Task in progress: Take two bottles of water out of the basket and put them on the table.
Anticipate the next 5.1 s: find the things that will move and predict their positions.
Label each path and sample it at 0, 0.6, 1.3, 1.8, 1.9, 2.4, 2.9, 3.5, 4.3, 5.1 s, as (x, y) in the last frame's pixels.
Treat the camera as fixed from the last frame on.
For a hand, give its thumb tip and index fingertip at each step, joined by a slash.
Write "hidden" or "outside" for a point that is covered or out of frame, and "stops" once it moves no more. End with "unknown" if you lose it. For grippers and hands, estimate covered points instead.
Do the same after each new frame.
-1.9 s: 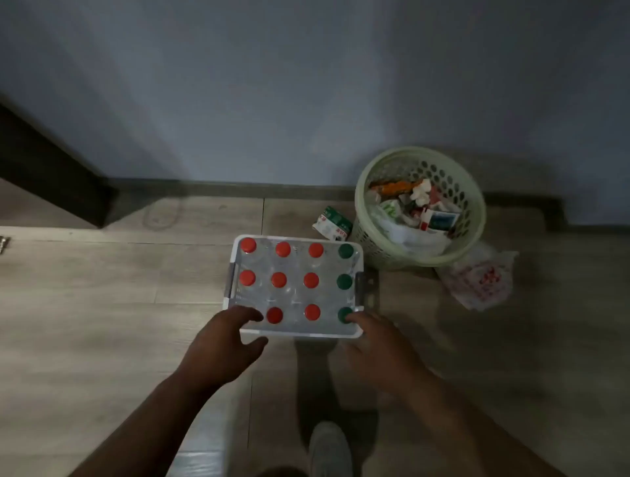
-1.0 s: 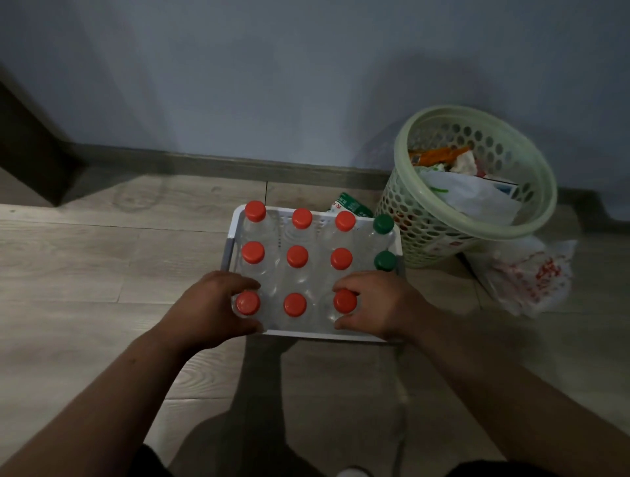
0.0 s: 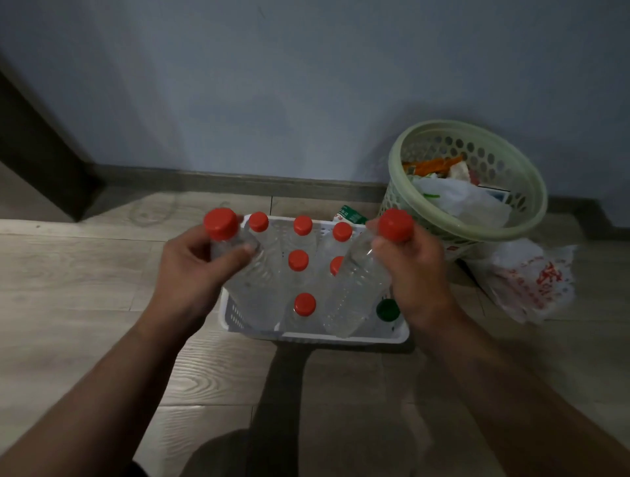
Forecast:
clear water bottle with red cap: (248, 275) (205, 306) hidden hidden hidden hidden hidden hidden hidden hidden
clear water bottle with red cap: (362, 277) (342, 283) hidden hidden hidden hidden hidden hidden hidden hidden
left hand: (258, 250)/(252, 227) (209, 233)/(219, 244) unknown
right hand: (368, 239)/(366, 234) (314, 215)/(323, 226) unknown

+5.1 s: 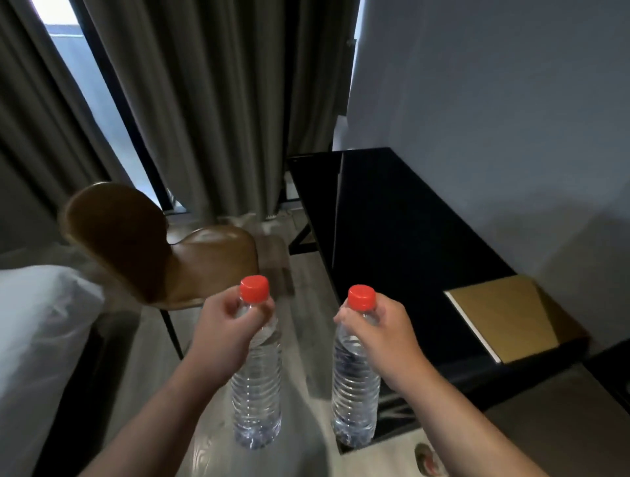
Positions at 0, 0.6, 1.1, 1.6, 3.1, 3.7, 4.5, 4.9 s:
clear water bottle with red cap: (256, 369) (267, 192) (303, 153) (347, 143) (371, 154) (366, 162) (384, 157) (385, 157)
clear water bottle with red cap: (356, 372) (325, 220) (344, 179) (376, 166) (383, 173) (381, 179) (398, 173) (400, 168)
left hand: (272, 301)/(263, 313) (278, 169)/(274, 187) (315, 147)/(316, 158) (360, 142)/(359, 151) (385, 148)/(389, 154) (379, 159)/(383, 156) (380, 179)/(383, 168) (380, 179)/(383, 168)
right hand: (339, 311)/(342, 317) (319, 196)/(326, 206) (348, 169)/(351, 176) (383, 164)/(385, 169) (395, 162)/(396, 167) (379, 174)/(394, 172) (384, 183)/(399, 178) (384, 179)/(400, 177)

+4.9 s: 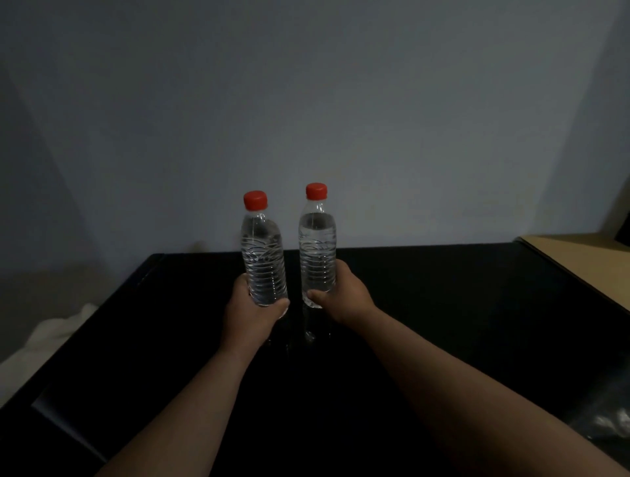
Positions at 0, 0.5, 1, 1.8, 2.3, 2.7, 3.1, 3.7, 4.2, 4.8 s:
left hand: (287, 305)/(264, 280) (308, 419)/(293, 376) outside/(291, 431) outside/(280, 458) (340, 367)/(355, 350) outside outside unknown
right hand: (308, 296)/(324, 264) (361, 426)/(364, 360) outside/(386, 422) outside/(391, 419) (566, 361)/(539, 352) outside unknown

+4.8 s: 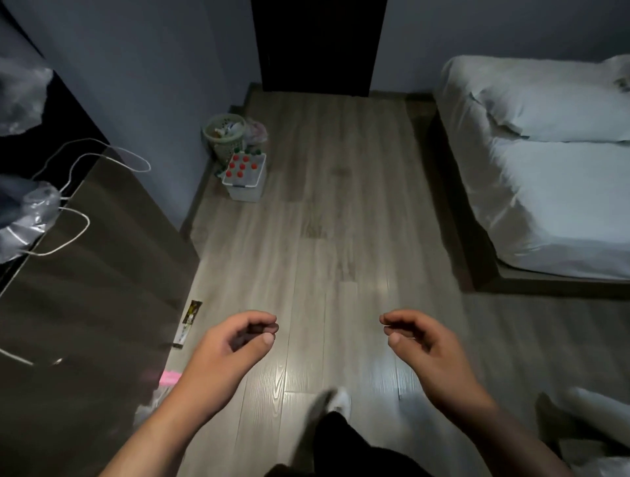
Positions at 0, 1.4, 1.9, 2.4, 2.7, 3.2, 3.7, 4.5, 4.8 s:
left hand: (272, 344)/(279, 321) (287, 76)/(288, 83) (271, 40)/(271, 47) (246, 22)/(246, 29) (238, 25)/(237, 24) (236, 26)/(235, 33) (244, 107)/(244, 111) (247, 174)/(238, 170) (248, 180)/(239, 180)
right hand: (388, 339)/(383, 323) (339, 80)/(334, 74) (316, 43)/(312, 38) (282, 21)/(278, 18) (276, 23)/(272, 20) (260, 33)/(256, 28) (261, 104)/(256, 108) (257, 169)/(250, 169) (254, 172)/(250, 173)

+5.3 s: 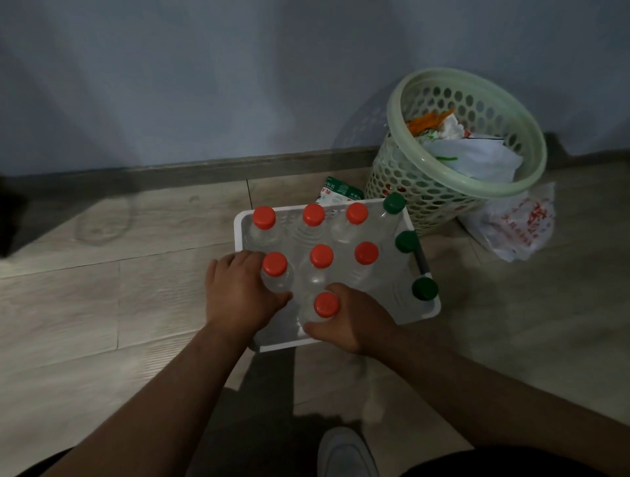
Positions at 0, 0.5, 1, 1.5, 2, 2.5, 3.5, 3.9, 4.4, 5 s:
clear water bottle with red cap: (279, 276) (273, 282) (245, 255) (235, 287) hidden hidden hidden hidden hidden hidden
clear water bottle with red cap: (323, 311) (333, 307) (338, 285) (338, 285) (396, 175) hidden hidden hidden hidden hidden
left hand: (294, 296)/(272, 267) (293, 292)/(275, 259) (264, 253)/(240, 221) (243, 232)/(247, 226) unknown
right hand: (300, 327)/(315, 300) (317, 319)/(325, 292) (333, 269)/(338, 251) (348, 243)/(333, 228) (345, 14)/(330, 124) unknown

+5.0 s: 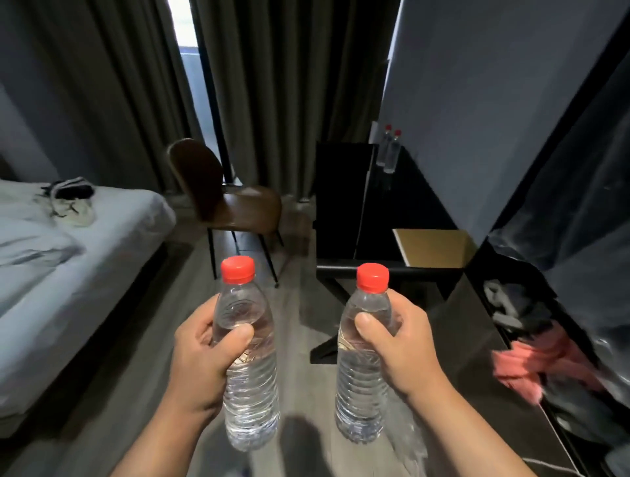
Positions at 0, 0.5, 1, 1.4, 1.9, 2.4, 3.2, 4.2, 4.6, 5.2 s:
clear water bottle with red cap: (246, 359) (186, 203) (201, 149) (216, 114) (254, 106) (308, 109) (349, 122) (360, 128) (360, 137) (365, 145)
clear water bottle with red cap: (364, 358) (257, 211) (253, 163) (256, 128) (284, 117) (325, 119) (355, 129) (364, 137) (364, 141) (367, 150)
left hand: (253, 335)/(258, 311) (191, 190)/(198, 189) (207, 141)/(210, 134) (221, 108)/(222, 102) (259, 103)/(263, 100) (311, 109)/(318, 106) (347, 119)/(354, 123) (361, 129)/(367, 126) (362, 138)/(367, 132) (364, 147)/(370, 141)
right hand: (357, 319)/(355, 319) (252, 187)/(261, 196) (247, 146)/(254, 153) (251, 115)/(256, 119) (284, 108)/(289, 112) (326, 111)/(332, 118) (356, 127)/(364, 126) (364, 138)/(371, 133) (366, 141)/(369, 134) (363, 148)/(377, 144)

